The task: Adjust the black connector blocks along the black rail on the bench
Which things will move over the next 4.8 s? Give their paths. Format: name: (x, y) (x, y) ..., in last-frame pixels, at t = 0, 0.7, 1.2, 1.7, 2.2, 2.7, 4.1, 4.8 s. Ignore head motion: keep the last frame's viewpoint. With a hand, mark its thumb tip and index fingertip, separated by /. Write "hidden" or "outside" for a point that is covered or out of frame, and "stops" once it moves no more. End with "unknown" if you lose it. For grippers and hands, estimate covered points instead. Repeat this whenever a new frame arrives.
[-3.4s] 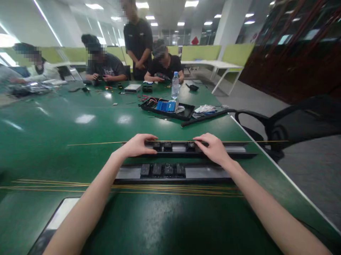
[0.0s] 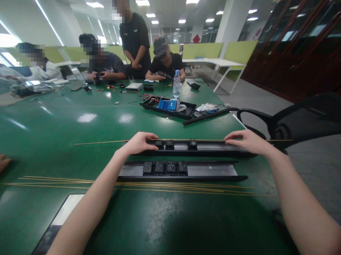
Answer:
right hand: (225, 141)/(224, 142) (240, 142)/(240, 141) (252, 135)/(252, 134) (210, 136)/(206, 132) (201, 141)/(198, 142) (199, 140)/(197, 141) (211, 140)/(211, 141) (219, 140)/(220, 141)

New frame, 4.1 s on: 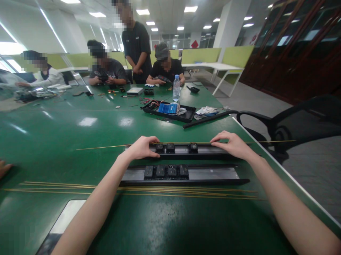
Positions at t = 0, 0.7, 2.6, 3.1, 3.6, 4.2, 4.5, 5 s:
right hand: (211, 143)/(212, 144) (220, 144)/(220, 144) unknown

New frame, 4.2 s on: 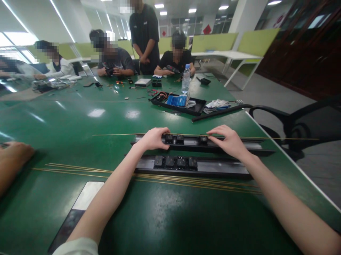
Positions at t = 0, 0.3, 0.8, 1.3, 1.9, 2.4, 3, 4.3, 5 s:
right hand: (210, 137)/(207, 136) (209, 135)/(206, 137) (210, 135)/(207, 137) (211, 136)/(208, 137) (211, 136)/(210, 137) (217, 136)/(217, 138) (223, 137)/(223, 137) (239, 139)/(240, 138) (254, 139)/(254, 138)

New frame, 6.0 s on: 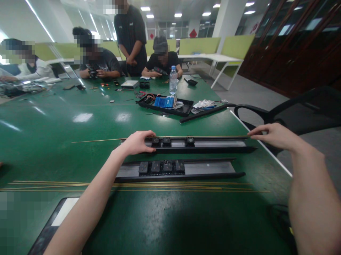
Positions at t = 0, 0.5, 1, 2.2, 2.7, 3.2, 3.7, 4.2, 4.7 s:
right hand: (252, 137)/(249, 136) (231, 128)/(227, 124) (209, 138)/(205, 135) (205, 136)/(201, 138) (203, 138)/(199, 137) (198, 137)/(193, 137) (197, 137)/(191, 138) (197, 137)/(192, 138) (201, 137)/(199, 138)

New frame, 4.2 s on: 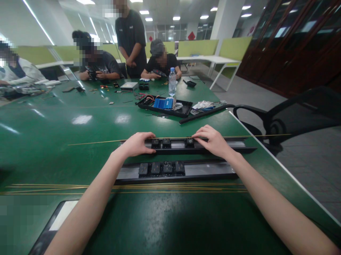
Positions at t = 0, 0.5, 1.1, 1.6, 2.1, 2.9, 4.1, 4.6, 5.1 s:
right hand: (197, 138)/(192, 139) (200, 138)/(198, 139) (206, 138)/(205, 139) (208, 137)/(209, 139) (212, 137)/(213, 139) (223, 138)/(222, 138) (244, 138)/(243, 137) (245, 131)/(239, 132) (204, 137)/(198, 134)

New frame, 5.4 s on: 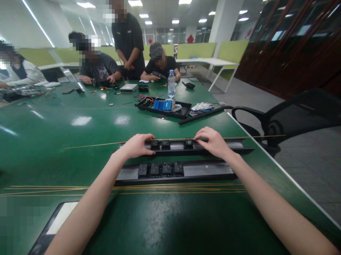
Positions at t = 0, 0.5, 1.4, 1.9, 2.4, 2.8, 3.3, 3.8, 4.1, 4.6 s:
right hand: (197, 139)/(194, 142) (195, 139)/(193, 141) (196, 140)/(195, 140) (201, 139)/(202, 141) (207, 139)/(209, 141) (213, 139)/(215, 140) (218, 138)/(219, 139) (222, 139)/(224, 139) (226, 139)/(226, 138) (230, 138)/(230, 138)

